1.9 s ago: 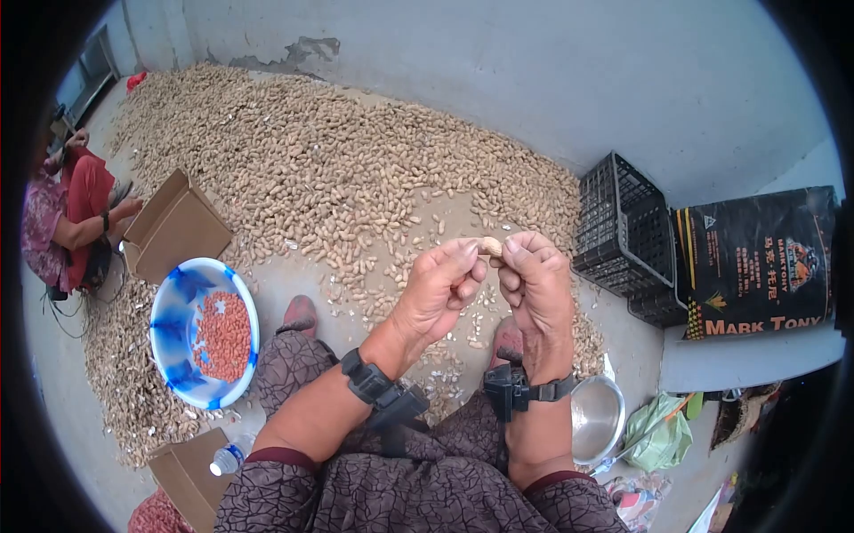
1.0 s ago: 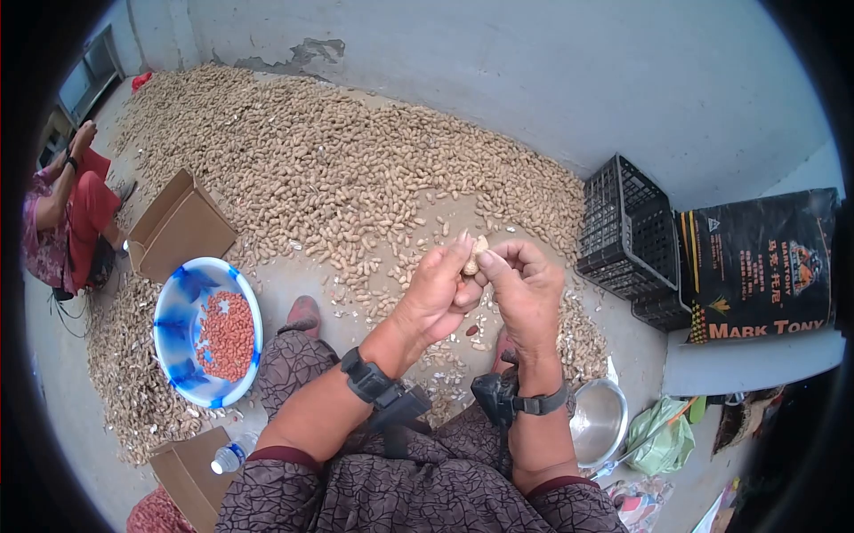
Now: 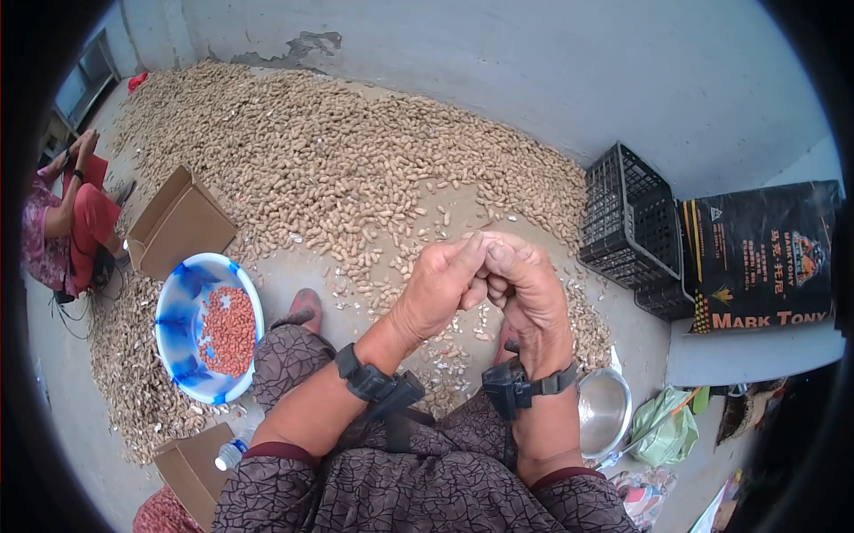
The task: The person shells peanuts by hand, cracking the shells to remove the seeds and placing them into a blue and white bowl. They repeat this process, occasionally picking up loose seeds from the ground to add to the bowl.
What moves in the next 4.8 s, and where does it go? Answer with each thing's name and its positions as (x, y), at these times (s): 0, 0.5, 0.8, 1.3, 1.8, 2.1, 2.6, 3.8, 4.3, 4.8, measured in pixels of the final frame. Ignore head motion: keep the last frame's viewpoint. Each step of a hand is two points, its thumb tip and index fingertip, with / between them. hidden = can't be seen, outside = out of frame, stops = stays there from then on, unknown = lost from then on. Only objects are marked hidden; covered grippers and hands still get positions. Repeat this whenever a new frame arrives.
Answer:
left hand: (486, 244)/(507, 256) (490, 247)/(510, 263) (483, 240)/(510, 244) (479, 234)/(510, 259) (479, 241)/(495, 233) (465, 231)/(487, 225) (485, 233)/(491, 246) (482, 242)/(496, 242) (477, 251)/(484, 255) (483, 238)/(495, 240)
right hand: (492, 246)/(469, 239) (497, 246)/(474, 238) (488, 251)/(468, 239) (489, 248)/(473, 250) (492, 237)/(488, 248) (489, 232)/(485, 247) (505, 231)/(499, 243) (507, 254)/(509, 245) (503, 260)/(510, 258) (512, 255)/(509, 247)

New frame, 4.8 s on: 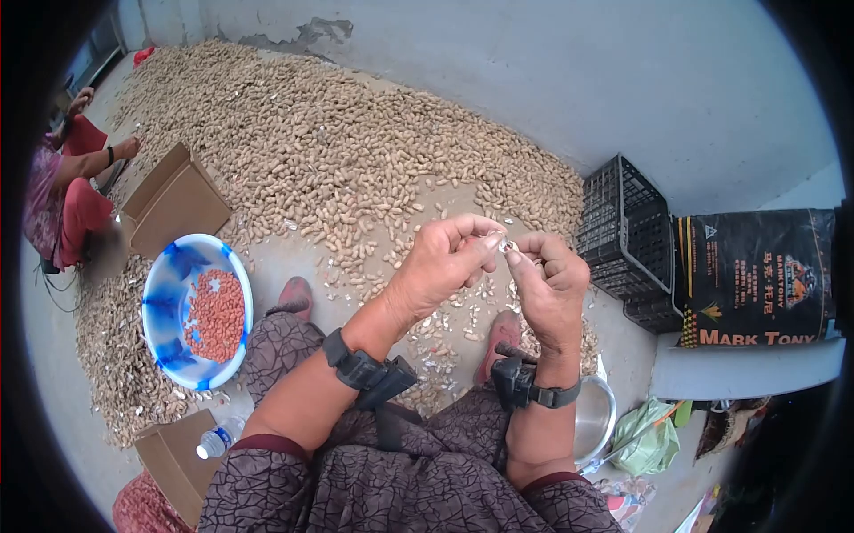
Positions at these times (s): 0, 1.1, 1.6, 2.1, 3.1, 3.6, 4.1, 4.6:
peanut pod: (504, 247) (491, 247) (492, 239) (503, 250) (502, 260) (538, 246) (568, 234) hidden
left hand: (491, 237)/(502, 240) (485, 223)/(494, 234) (480, 240)/(489, 261) (497, 256)/(505, 269) (501, 274)/(502, 290) (491, 279)/(504, 280) (486, 248)/(502, 264) (505, 276)/(516, 272)
right hand: (518, 256)/(515, 248) (503, 249)/(501, 247) (503, 254)/(499, 250) (510, 249)/(503, 238) (511, 254)/(508, 248) (510, 252)/(508, 256) (567, 235)/(546, 262) (557, 221)/(523, 230)

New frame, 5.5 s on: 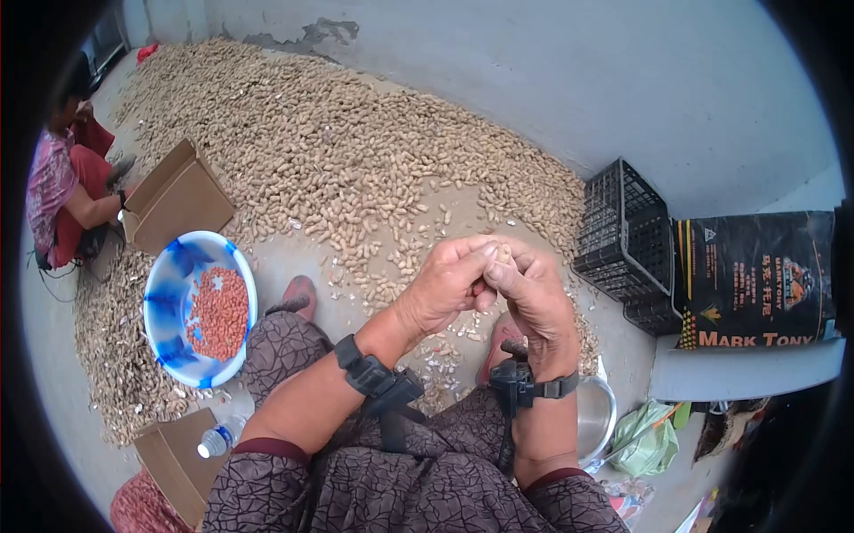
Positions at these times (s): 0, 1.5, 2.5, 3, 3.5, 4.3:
peanut pod: (503, 253) (481, 241) (486, 242) (479, 234) (473, 243) (476, 235)
left hand: (498, 252)/(521, 251) (478, 239)/(496, 238) (477, 233)/(499, 230) (469, 226)/(489, 225) (464, 220)/(490, 232) (460, 214)/(474, 235)
right hand: (487, 268)/(475, 249) (492, 236)/(487, 250) (503, 237)/(490, 247) (492, 248)/(496, 255) (495, 248)/(488, 251) (492, 240)/(488, 243)

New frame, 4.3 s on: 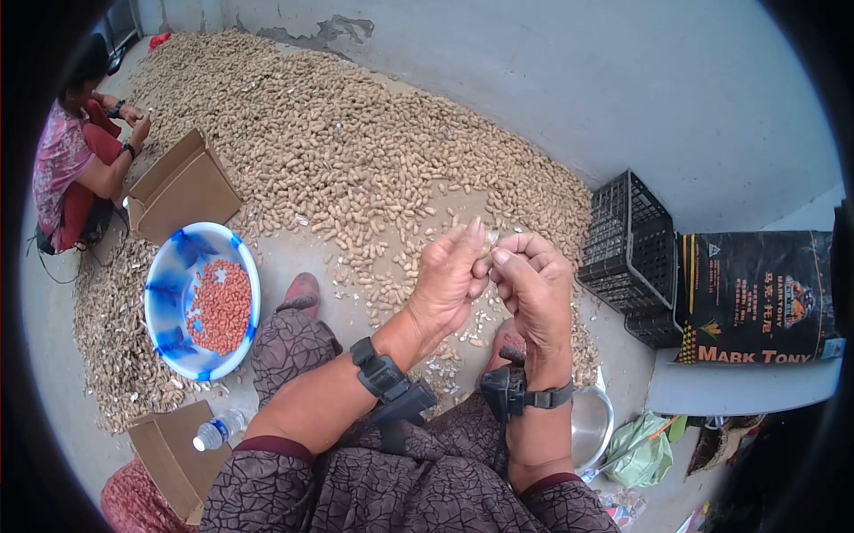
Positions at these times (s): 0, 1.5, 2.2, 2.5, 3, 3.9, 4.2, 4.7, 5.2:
peanut pod: (490, 243) (512, 254) (487, 251) (484, 245) (484, 243) (453, 275) (428, 285) hidden hidden
left hand: (475, 221)/(487, 242) (506, 257)/(500, 262) (481, 246)/(490, 258) (475, 233)/(483, 253) (491, 240)/(495, 261) (462, 285)/(462, 297) (434, 292)/(438, 301) (397, 282)/(401, 292) (375, 276)/(382, 289)
right hand: (506, 248)/(501, 251) (517, 258)/(515, 253) (498, 258)/(496, 258) (494, 260)/(494, 256) (506, 255)/(505, 251) (459, 276)/(450, 275) (442, 290)/(435, 282) (479, 335)/(469, 330) (445, 356)/(448, 353)

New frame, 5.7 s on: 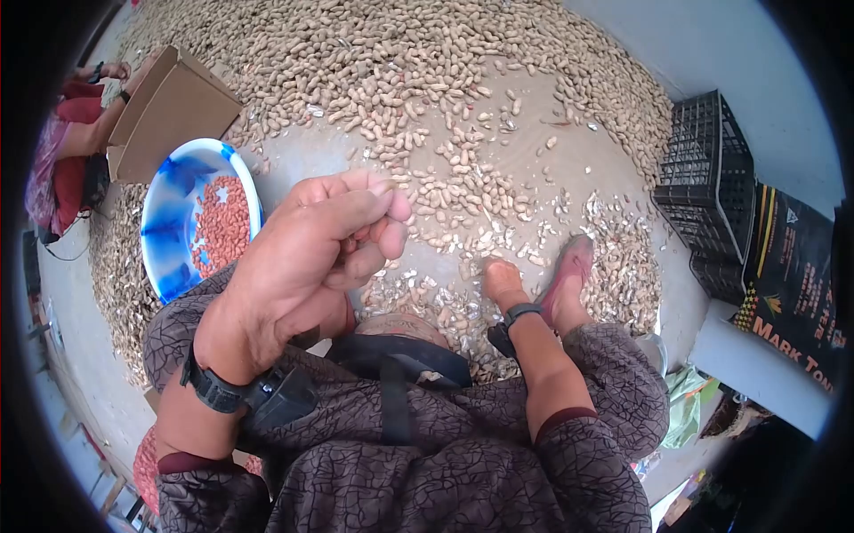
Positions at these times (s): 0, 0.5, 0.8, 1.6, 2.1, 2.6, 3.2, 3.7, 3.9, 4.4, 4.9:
handful of red peanut seeds: (355, 239) (359, 240) (285, 229) (203, 218) hidden hidden hidden hidden hidden hidden hidden
handful of peanut pods: hidden hidden hidden hidden (470, 253) (478, 241) (479, 248) (478, 238) (477, 232) (473, 203) (598, 235)
left hand: (387, 186)/(403, 213) (365, 172)/(399, 218) (339, 181)/(361, 213) (207, 191)/(211, 205) unknown
right hand: (489, 276)/(487, 272) (453, 198)/(451, 193) (443, 181)/(442, 182) (437, 249)/(441, 244) (469, 237)/(467, 238) (470, 225)/(473, 221) (475, 235)/(473, 240) (465, 229)/(472, 219) (465, 220)/(462, 224) (458, 171)/(438, 169) (589, 174)/(565, 181)

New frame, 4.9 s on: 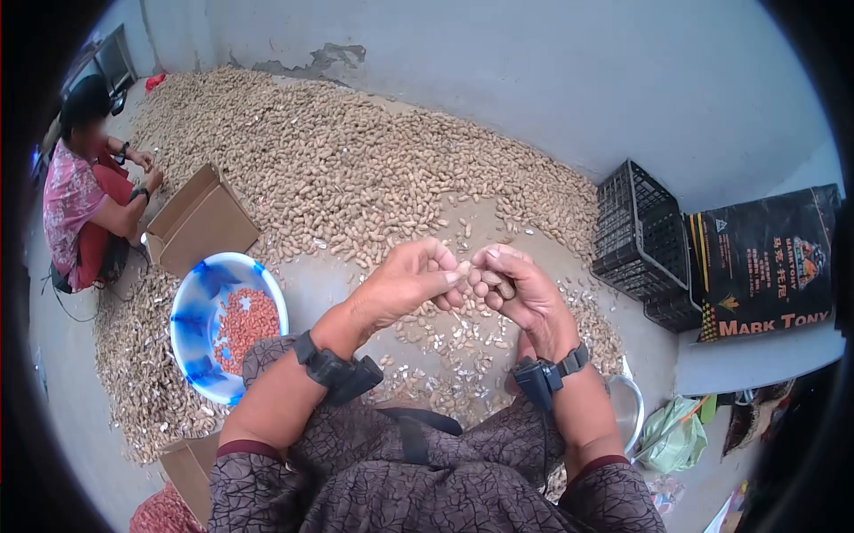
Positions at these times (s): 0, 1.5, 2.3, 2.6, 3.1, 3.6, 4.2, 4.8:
handful of peanut pods: (498, 284) hidden hidden hidden hidden (511, 255) (503, 269) (509, 270)
peanut pod: (463, 270) (516, 261) (504, 261) (514, 252) (507, 261) (495, 246) (485, 239) (495, 245)
left hand: (461, 274)/(458, 269) (505, 283)/(527, 254) (511, 284)/(517, 280) (513, 274)/(527, 251) (502, 288)/(517, 262) (494, 244)/(514, 245) (482, 235)/(490, 232) (482, 235)/(497, 242)
right hand: (486, 257)/(476, 264) (510, 269)/(493, 254) (500, 260)/(486, 253) (513, 256)/(497, 251) (497, 272)/(489, 262) (491, 261)/(487, 248) (492, 236)/(492, 246) (504, 241)/(501, 249)

